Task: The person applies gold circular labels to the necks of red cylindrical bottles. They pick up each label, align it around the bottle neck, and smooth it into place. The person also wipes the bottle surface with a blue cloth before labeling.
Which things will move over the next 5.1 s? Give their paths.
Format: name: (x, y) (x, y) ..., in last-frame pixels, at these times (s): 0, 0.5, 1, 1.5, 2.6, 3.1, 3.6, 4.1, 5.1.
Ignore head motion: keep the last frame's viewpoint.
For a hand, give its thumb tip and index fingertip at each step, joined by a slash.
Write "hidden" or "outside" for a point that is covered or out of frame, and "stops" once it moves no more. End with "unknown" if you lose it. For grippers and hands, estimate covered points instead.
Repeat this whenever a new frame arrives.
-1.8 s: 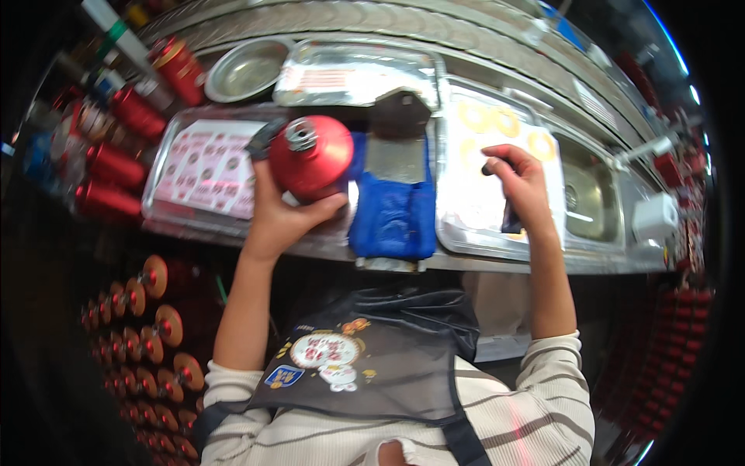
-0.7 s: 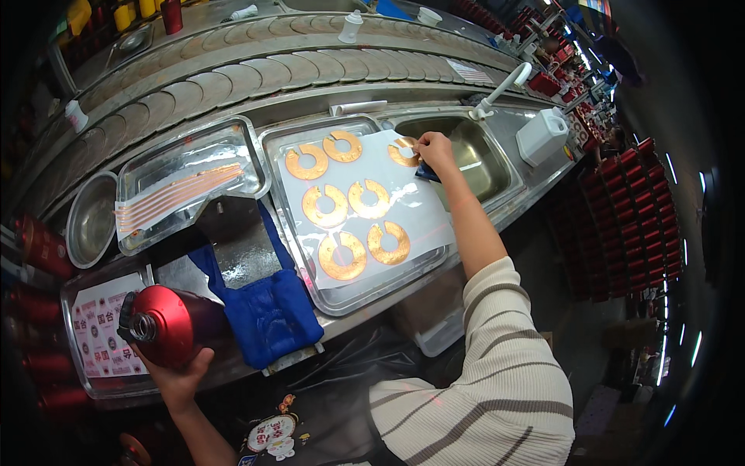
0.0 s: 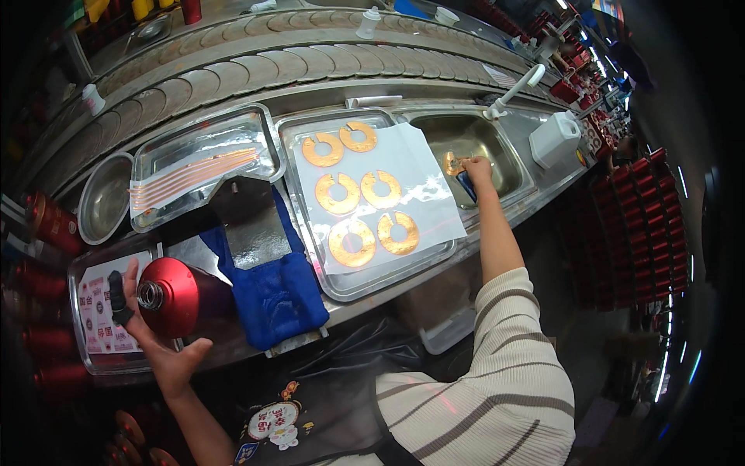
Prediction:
gold ring label: (456, 164) (371, 187) (370, 254) (358, 230) (395, 149) (399, 146) (402, 144) stops
dark blue squeegee card: (467, 185) (426, 230) (419, 282) (421, 256) (429, 188) (400, 176) (387, 168) (356, 159) (376, 162)
left hand: (200, 337)/(126, 279) (333, 268)/(330, 244) (359, 261)/(339, 247) (342, 238)/(323, 217) (398, 179)/(392, 163) (346, 162)/(340, 152) (330, 141)/(329, 136) (324, 143)/(319, 132) (326, 139)/(327, 134)
right hand: (461, 161)/(466, 164) (399, 173)/(390, 161) (384, 242)/(374, 224) (382, 218)/(373, 197) (412, 156)/(409, 148) (378, 148)/(366, 140) (363, 142)/(354, 134) (327, 146)/(332, 137) (350, 145)/(351, 145)

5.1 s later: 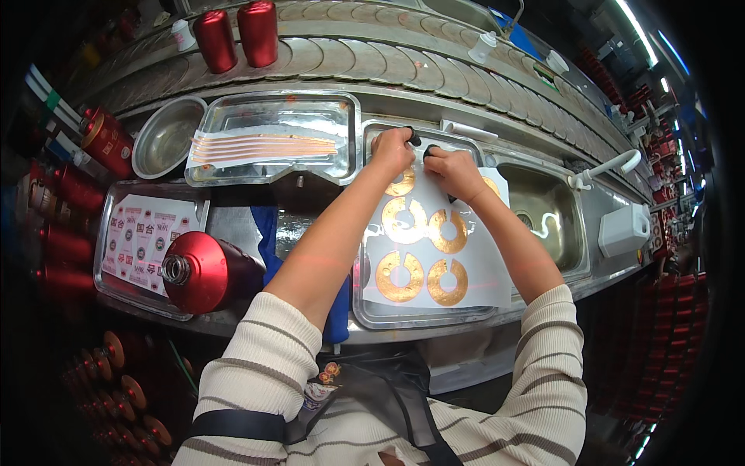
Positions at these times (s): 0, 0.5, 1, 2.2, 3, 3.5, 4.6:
gold ring label: (489, 186) hidden hidden (492, 202) (491, 190) (498, 160) (458, 113)
gold ring label: (450, 176) (450, 176) (450, 176) (505, 158) (520, 134) (525, 87) (417, 60)
torn piece of white backing paper: hidden hidden hidden (492, 179) (496, 156) (504, 120) (435, 89)
dark blue squeegee card: (452, 196) (478, 217) (488, 222) (450, 276) (497, 251) (511, 261) (487, 151)
left hand: (410, 153)/(412, 148) (402, 147)/(409, 145) (446, 195)/(450, 176) (471, 152)/(470, 147) (471, 118)/(471, 110) (473, 67)/(473, 64) (404, 75)/(402, 68)
right hand: (432, 169)/(433, 169) (455, 189)/(456, 187) (474, 189)/(473, 183) (425, 239)/(419, 211) (495, 208)/(509, 196) (489, 232)/(490, 218) (460, 111)/(458, 111)

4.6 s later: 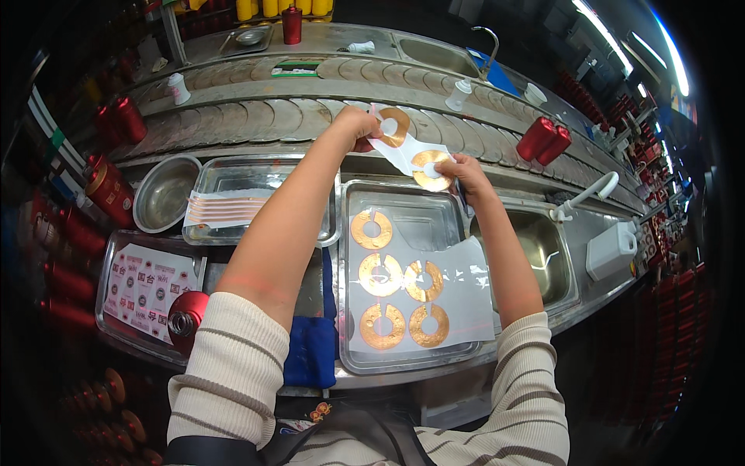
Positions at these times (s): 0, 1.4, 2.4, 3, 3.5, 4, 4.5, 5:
red cylindrical bottle: (190, 320) (190, 320) (223, 317) (219, 319) (202, 323) stops
gold ring label: (433, 170) (449, 214) (449, 214) (449, 214) (449, 214) (449, 214) hidden hidden
gold ring label: (391, 126) (406, 221) (406, 221) (406, 221) (406, 221) (406, 221) hidden hidden
gold ring label: (371, 230) (371, 230) (389, 226) (411, 216) (197, 408) (199, 325) (192, 325) (189, 326)
torn piece of white backing paper: (410, 150) (428, 217) (428, 217) (428, 217) (428, 217) (428, 217) hidden hidden
dark blue squeegee card: (466, 202) (474, 324) (426, 249) (443, 255) (296, 439) (279, 339) hidden hidden
left hand: (384, 134)/(382, 127) (256, 27)/(249, 25) (252, 355)/(216, 295) (250, 354)/(201, 294) (204, 392)/(206, 351) (211, 338)/(173, 306) (203, 335)/(192, 282) (206, 332)/(194, 285)
right hand: (437, 166)/(436, 165) (452, 271)/(453, 262) (404, 233)/(420, 231) (421, 214)/(424, 212) (257, 394)/(250, 353) (236, 284)/(236, 236) (234, 327)/(244, 255) (235, 314)/(244, 255)

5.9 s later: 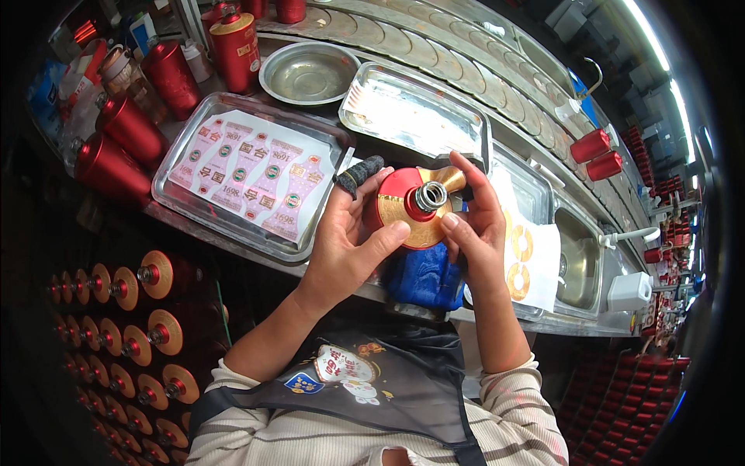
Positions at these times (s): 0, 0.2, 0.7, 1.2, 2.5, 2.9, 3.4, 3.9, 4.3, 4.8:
gold ring label: (419, 210) (417, 208) (418, 210) (419, 208) (410, 198) (414, 196) (415, 197) (412, 195) (412, 198) (411, 204)
dark blue squeegee card: hidden hidden hidden hidden (458, 250) (450, 268) (453, 268) (447, 266) (448, 267) (461, 262)
left hand: (401, 225)/(379, 168) (403, 228)/(381, 168) (407, 257)/(383, 203) (395, 237)/(382, 197) (411, 247)/(383, 161) (416, 252)/(400, 163) (422, 218)/(405, 159) (420, 221)/(400, 157) (426, 246)/(394, 174) (399, 237)/(409, 152)
right hand: (441, 220)/(457, 159) (437, 219)/(455, 157) (434, 221)/(453, 158) (431, 221)/(455, 150) (436, 194)/(448, 134) (429, 212)/(455, 147) (431, 212)/(452, 149) (425, 217)/(446, 149) (426, 215)/(445, 150) (449, 198)/(447, 169)

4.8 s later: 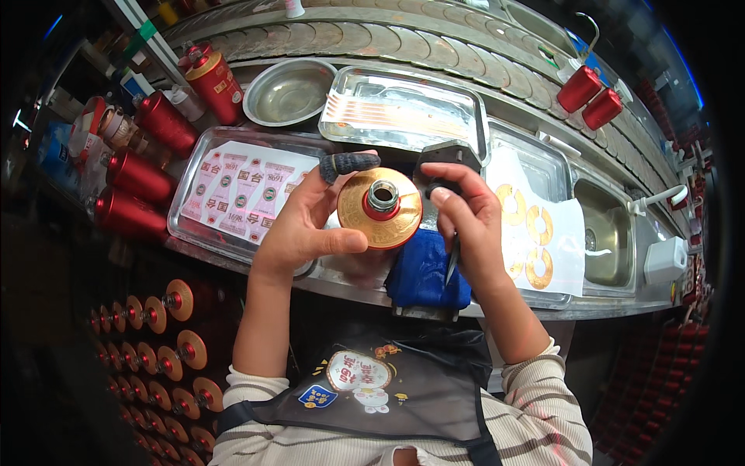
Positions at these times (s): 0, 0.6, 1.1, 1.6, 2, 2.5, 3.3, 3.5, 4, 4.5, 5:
red cylindrical bottle: (377, 216) (376, 214) (376, 212) (384, 217) (381, 218) (386, 209) (395, 203) (389, 207) (398, 204) (402, 204) (397, 207)
gold ring label: (380, 207) (378, 210) (377, 207) (390, 210) (391, 210) (393, 197) (404, 194) (400, 199) (407, 195) (410, 191) (405, 201)
dark blue squeegee card: (452, 259) (445, 258) (460, 232) (458, 192) (454, 224) (419, 240) (429, 230) (425, 235) (428, 232) (424, 241) (440, 156)
left hand: (368, 243)/(373, 154) (388, 227)/(381, 173) (385, 233)/(376, 172) (395, 234)/(391, 180) (398, 256)/(386, 179) (401, 241)/(373, 177) (414, 248)/(371, 170) (418, 242)/(358, 172) (424, 241)/(372, 176) (428, 235)/(375, 178) (409, 252)/(373, 169)
right hand: (428, 193)/(425, 162) (402, 193)/(405, 177) (453, 219)/(455, 194) (440, 185)/(451, 167) (442, 231)/(435, 217) (421, 255)/(401, 242) (421, 236)/(417, 222) (417, 242)/(413, 228) (418, 242)/(410, 225) (407, 262)/(389, 259) (425, 141)/(430, 129)

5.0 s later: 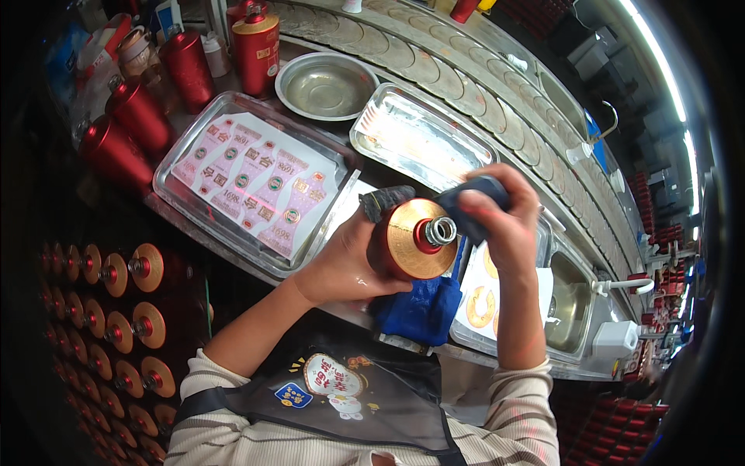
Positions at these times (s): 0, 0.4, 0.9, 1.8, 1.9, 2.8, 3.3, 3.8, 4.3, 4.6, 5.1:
red cylindrical bottle: (414, 241) (408, 244) (417, 214) (443, 279) stops
gold ring label: (423, 238) (413, 240) (420, 192) (466, 217) (466, 216) hidden hidden hidden hidden hidden hidden
dark blue squeegee card: (468, 207) (477, 205) (489, 286) (462, 352) (471, 350) hidden hidden hidden hidden hidden hidden
pink printed label: hidden hidden hidden hidden hidden hidden hidden hidden (440, 315) (462, 312) (441, 283)
left hand: (409, 283)/(401, 198) (406, 289)/(398, 194) (424, 264)/(387, 173) (468, 257)/(427, 207) (419, 226)/(394, 196) (303, 168)/(316, 148) (293, 138)/(296, 128) (278, 111)/(282, 102) (417, 289)/(442, 259) (476, 262)/(486, 243) (464, 220)/(455, 209)
right hand: (461, 190)/(465, 179) (464, 194)/(476, 183) (486, 282)/(494, 268) (453, 320)/(471, 279) (469, 312)/(481, 277) (451, 311)/(467, 281) (455, 312)/(464, 286) (432, 335)/(465, 288) (433, 344)/(463, 296) (458, 324)/(472, 289) (433, 320)/(456, 275)

